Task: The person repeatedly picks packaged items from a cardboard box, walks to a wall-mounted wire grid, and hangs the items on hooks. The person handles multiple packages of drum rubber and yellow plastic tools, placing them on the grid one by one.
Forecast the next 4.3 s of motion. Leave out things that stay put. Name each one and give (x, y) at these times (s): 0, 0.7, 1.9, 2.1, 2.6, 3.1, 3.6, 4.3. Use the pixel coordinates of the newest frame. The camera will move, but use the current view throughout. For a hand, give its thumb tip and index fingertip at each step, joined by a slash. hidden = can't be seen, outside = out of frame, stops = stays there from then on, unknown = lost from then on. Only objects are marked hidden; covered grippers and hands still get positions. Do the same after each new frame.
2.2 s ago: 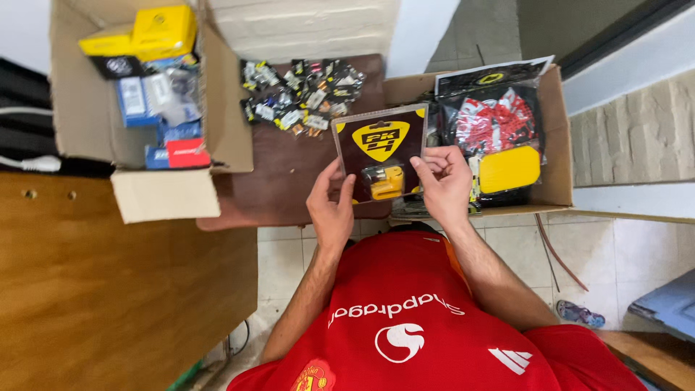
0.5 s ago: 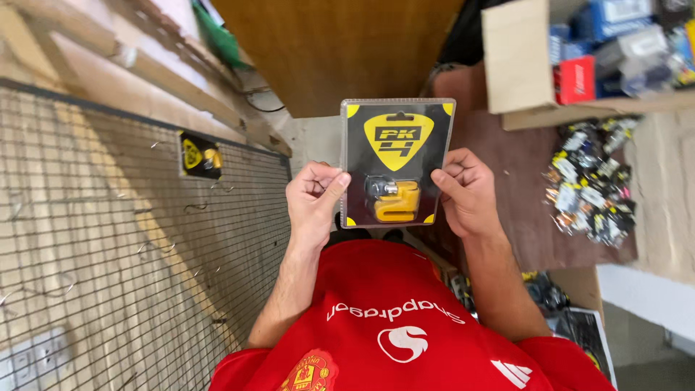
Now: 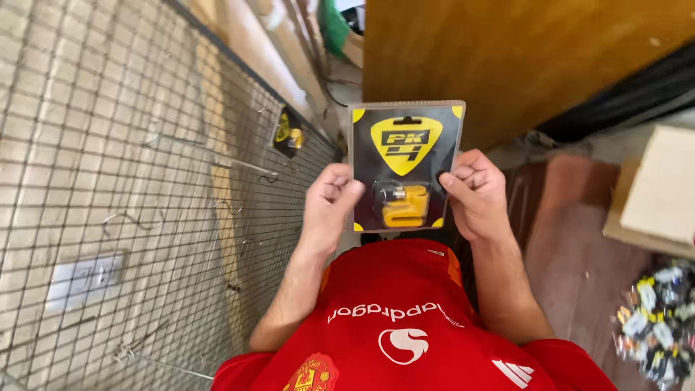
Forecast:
PK4 yellow disc lock blister pack: (405, 167) (286, 78) (339, 116) (335, 126) (291, 128) (293, 131) (295, 140) (295, 140)
left hand: (356, 183)/(358, 176) (290, 117)/(297, 116) (345, 126)/(349, 129) (341, 136)/(346, 137) (296, 132)/(297, 138) (298, 137)/(299, 143) (326, 179)/(320, 205) (349, 191)/(352, 192)
right hand: (442, 175)/(453, 170) (314, 78)/(302, 79) (357, 111)/(346, 115) (347, 121)/(339, 125) (298, 119)/(297, 124) (297, 121)/(299, 126) (356, 138)/(359, 128) (400, 168)/(406, 168)

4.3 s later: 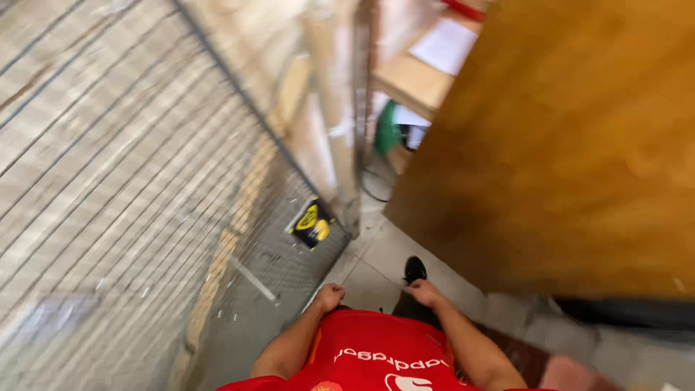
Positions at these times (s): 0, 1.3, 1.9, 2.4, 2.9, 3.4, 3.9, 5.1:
left hand: (344, 291)/(346, 293) (384, 386)/(379, 381) outside outside outside outside outside outside
right hand: (401, 287)/(407, 288) outside outside outside outside outside outside outside

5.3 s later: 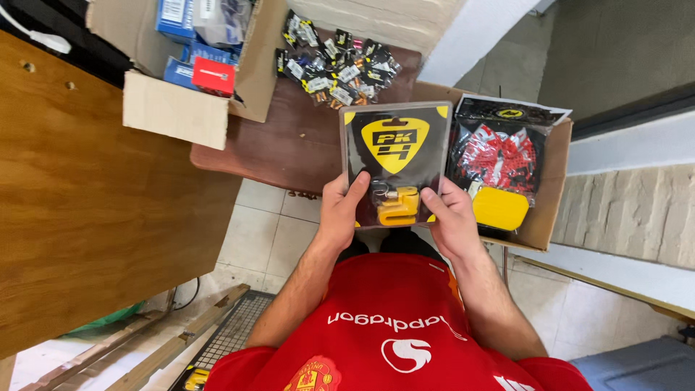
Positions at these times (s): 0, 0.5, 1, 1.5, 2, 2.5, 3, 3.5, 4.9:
PK4 yellow disc lock blister pack: (395, 165) (479, 129) (489, 108) (422, 81) (390, 64) (411, 86) (427, 79) (456, 86) (433, 101)
left hand: (374, 169)/(377, 191) (445, 169)/(452, 172) (440, 141)/(453, 138) (365, 103)/(379, 107) (336, 89)/(344, 76) (353, 92)/(348, 85) (361, 87)/(368, 70) (365, 117)/(370, 96) (388, 145)/(422, 137)
right hand: (420, 188)/(415, 185) (511, 154)/(499, 145) (522, 133)/(505, 126) (450, 115)/(431, 111) (418, 113)/(402, 109) (425, 133)/(430, 135) (439, 130)/(441, 132) (462, 145)/(468, 146) (392, 148)/(408, 132)

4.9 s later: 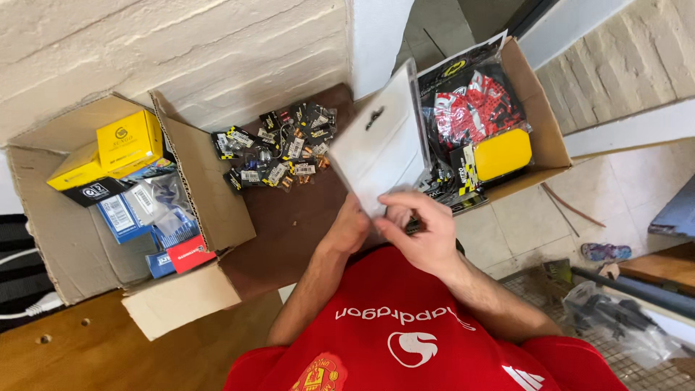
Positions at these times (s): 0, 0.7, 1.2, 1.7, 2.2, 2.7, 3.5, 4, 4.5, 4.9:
PK4 yellow disc lock blister pack: (381, 147) (397, 130) (374, 205) (288, 349) outside outside outside outside outside outside
left hand: (370, 212)/(392, 171) (371, 190)/(395, 151) (417, 226)/(371, 219) (321, 389)/outside outside outside outside outside outside outside
right hand: (376, 219)/(380, 198) (443, 197)/(440, 176) (427, 195)/(420, 193) (323, 335)/(315, 334) outside outside outside outside outside outside

